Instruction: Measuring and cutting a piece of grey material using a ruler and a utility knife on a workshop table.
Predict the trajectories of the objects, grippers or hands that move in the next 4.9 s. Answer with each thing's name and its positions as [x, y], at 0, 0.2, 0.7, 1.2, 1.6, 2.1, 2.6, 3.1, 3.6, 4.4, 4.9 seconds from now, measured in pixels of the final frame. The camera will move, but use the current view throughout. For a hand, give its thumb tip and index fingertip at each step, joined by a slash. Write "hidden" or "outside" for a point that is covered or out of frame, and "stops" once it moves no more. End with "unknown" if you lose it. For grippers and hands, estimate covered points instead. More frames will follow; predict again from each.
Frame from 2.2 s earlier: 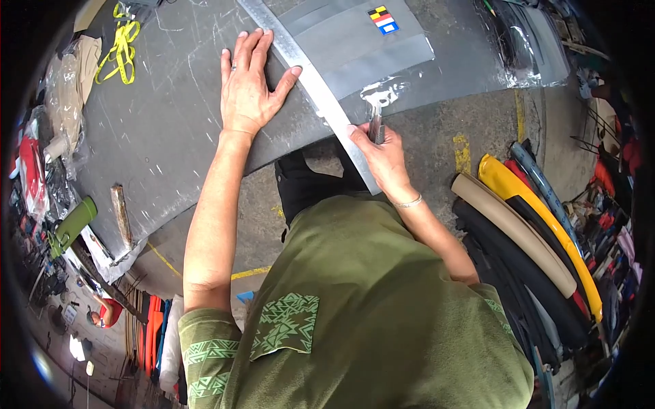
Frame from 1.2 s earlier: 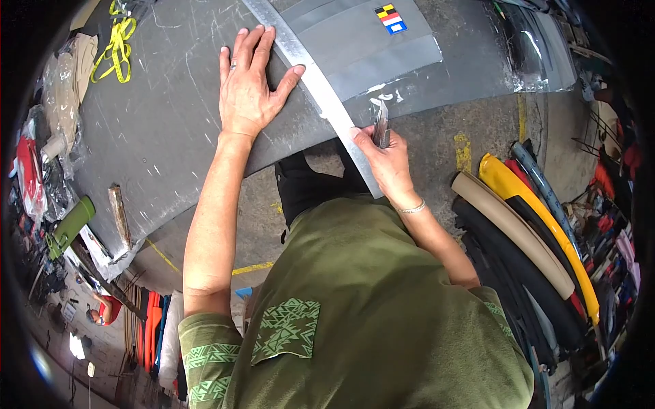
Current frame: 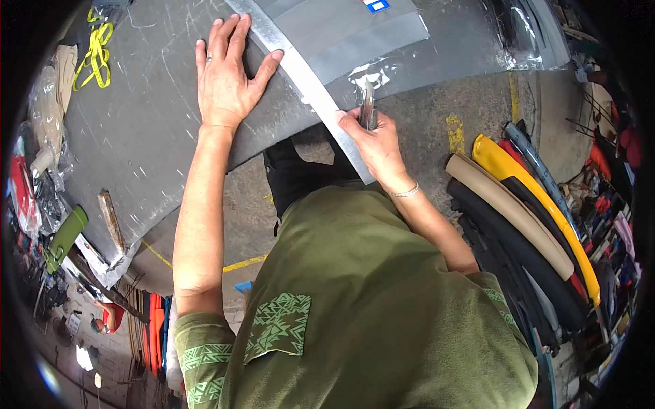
long steel ruler: [302, 74] [302, 74] [300, 72] [299, 68] [298, 66] [293, 58] [289, 54] [290, 54] [288, 57] [291, 55] [294, 54]
silver utility knife with red end: [367, 107] [367, 107] [369, 106] [371, 109] [399, 127] [287, 26] [285, 26] [284, 25] [283, 24] [284, 25] outside
right hand: [341, 118]/[345, 123] [341, 118]/[345, 122] [342, 118]/[347, 124] [345, 120]/[353, 127] [381, 129]/[396, 110] [310, 47]/[297, 12] [305, 47]/[289, 11] [305, 50]/[288, 10] [305, 50]/[286, 9] [308, 43]/[286, 13] outside

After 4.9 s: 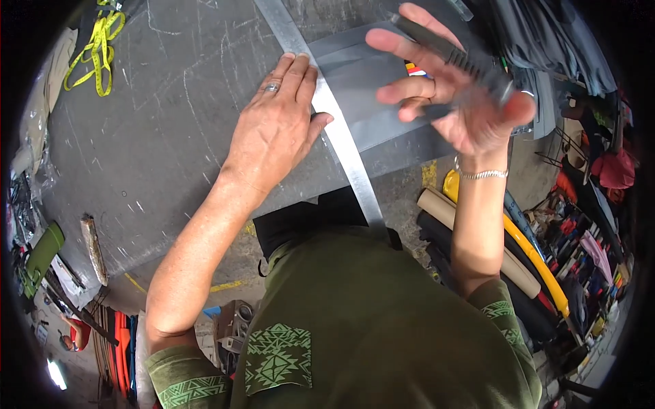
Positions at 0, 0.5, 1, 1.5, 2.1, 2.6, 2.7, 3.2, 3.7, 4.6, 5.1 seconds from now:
long steel ruler: [331, 110] [324, 111] [328, 114] [329, 114] [331, 113] [330, 114] [330, 114] [330, 115] [331, 116] [333, 121] [317, 89]
silver utility knife with red end: [452, 56] [353, 33] [305, 31] [307, 38] [308, 38] [308, 40] [309, 40] [309, 41] [310, 46] [311, 44] [445, 71]
right hand: [498, 80]/[408, 11] outside outside outside outside outside outside outside outside outside [380, 71]/[404, 55]

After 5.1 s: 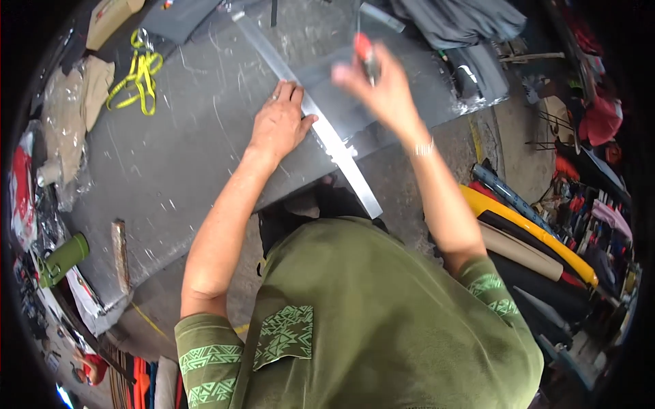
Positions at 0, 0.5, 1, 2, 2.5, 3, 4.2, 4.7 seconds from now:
long steel ruler: [308, 106] [336, 90] [352, 21] [353, 32] [353, 32] [353, 32] [363, 35] [365, 40]
silver utility knife with red end: [367, 59] [407, 173] [416, 87] [404, 70] stops
grey panel with colourful flag logo: [343, 100] [343, 100] [323, 108] [267, 155] [270, 150] [269, 144] [277, 147] [271, 137]
narrow grey strip of material: hidden hidden hidden hidden [248, 124] [296, 66] hidden hidden
left hand: [315, 111]/[304, 85] [291, 69]/[272, 52] [282, 97]/[275, 78] [220, 136]/[223, 126] [230, 141]/[230, 130] [233, 143]/[234, 133] [263, 96]/[260, 89] [237, 84]/[236, 85]
right hand: [339, 76]/[356, 66] [390, 178]/[412, 170] [406, 96]/[427, 91] [258, 140]/[246, 126] [262, 144]/[258, 136] [314, 44]/[307, 48] [386, 63]/[398, 56] [386, 64]/[396, 56]

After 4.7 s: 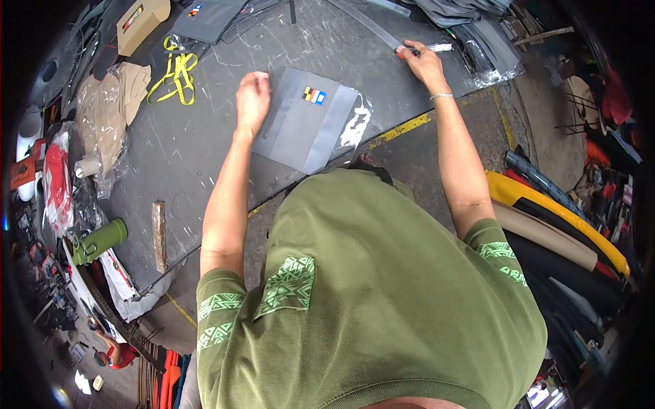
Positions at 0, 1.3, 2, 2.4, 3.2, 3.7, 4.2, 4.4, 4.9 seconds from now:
long steel ruler: [377, 29] [399, 42] [401, 45] [385, 59] [366, 50] stops
silver utility knife with red end: [416, 52] [426, 61] [434, 76] [412, 102] [421, 126] stops
left hand: [267, 76]/[266, 78] [305, 157]/[295, 135] unknown
right hand: [400, 49]/[409, 42] [425, 49]/[446, 41] [435, 78]/[444, 67] [416, 102]/[425, 87] [414, 112]/[419, 125] stops

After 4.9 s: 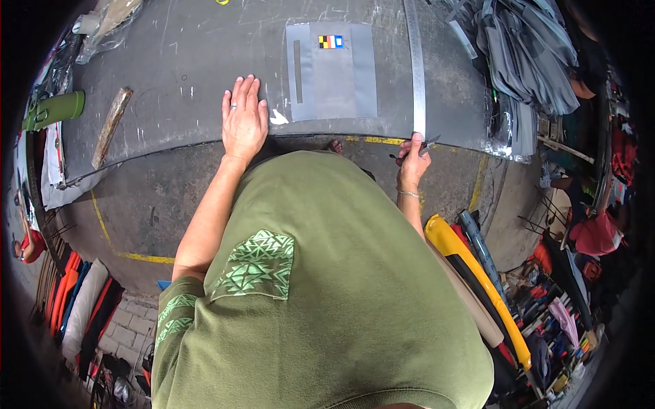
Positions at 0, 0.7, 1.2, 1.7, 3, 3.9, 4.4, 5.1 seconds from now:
long steel ruler: [417, 55] [418, 63] [423, 71] [427, 77] [427, 28] outside stops
silver utility knife with red end: [423, 148] [426, 147] [425, 146] [425, 146] [422, 88] [418, 77] [419, 78] [421, 81]
grey panel with colourful flag logo: [331, 71] [334, 69] [328, 68] [315, 72] [298, 60] stops
yellow measuring tape: [221, 2] [221, 2] [221, 2] [221, 2] [221, 2] [221, 2] outside outside
right hand: [420, 132]/[409, 146] [420, 132]/[409, 146] [420, 132]/[409, 144] [416, 132]/[407, 141] [416, 103]/[431, 95] [418, 92]/[435, 83] [416, 90]/[437, 86] [420, 88]/[439, 84]

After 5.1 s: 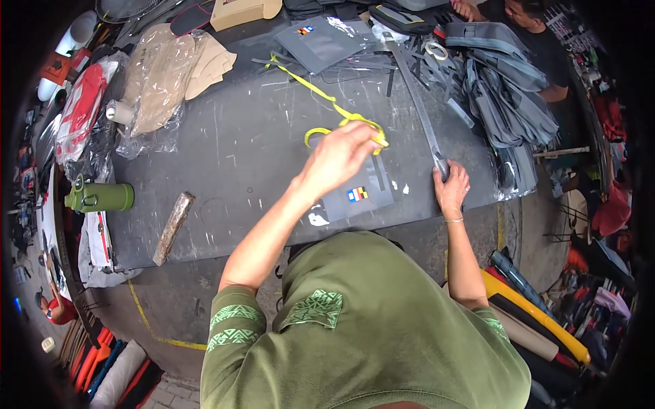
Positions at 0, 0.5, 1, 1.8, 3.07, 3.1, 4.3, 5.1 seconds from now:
silver utility knife with red end: [441, 166] [447, 171] [455, 178] stops
yellow measuring tape: [353, 121] [435, 177] [458, 141] [401, 190] [394, 193] [395, 193] [394, 191] [377, 145]
left hand: [379, 143]/[378, 137] [412, 218]/[413, 212] [333, 120]/[321, 88] [371, 195]/[368, 184] [366, 202]/[363, 198] [366, 202]/[363, 198] [365, 202]/[363, 196] [352, 143]/[347, 136]
right hand: [440, 168]/[453, 159] [453, 110]/[431, 101] [485, 137]/[489, 125] [395, 193]/[393, 185] [392, 191]/[392, 186] [392, 191]/[392, 186] [388, 188]/[392, 184] [378, 140]/[380, 136]

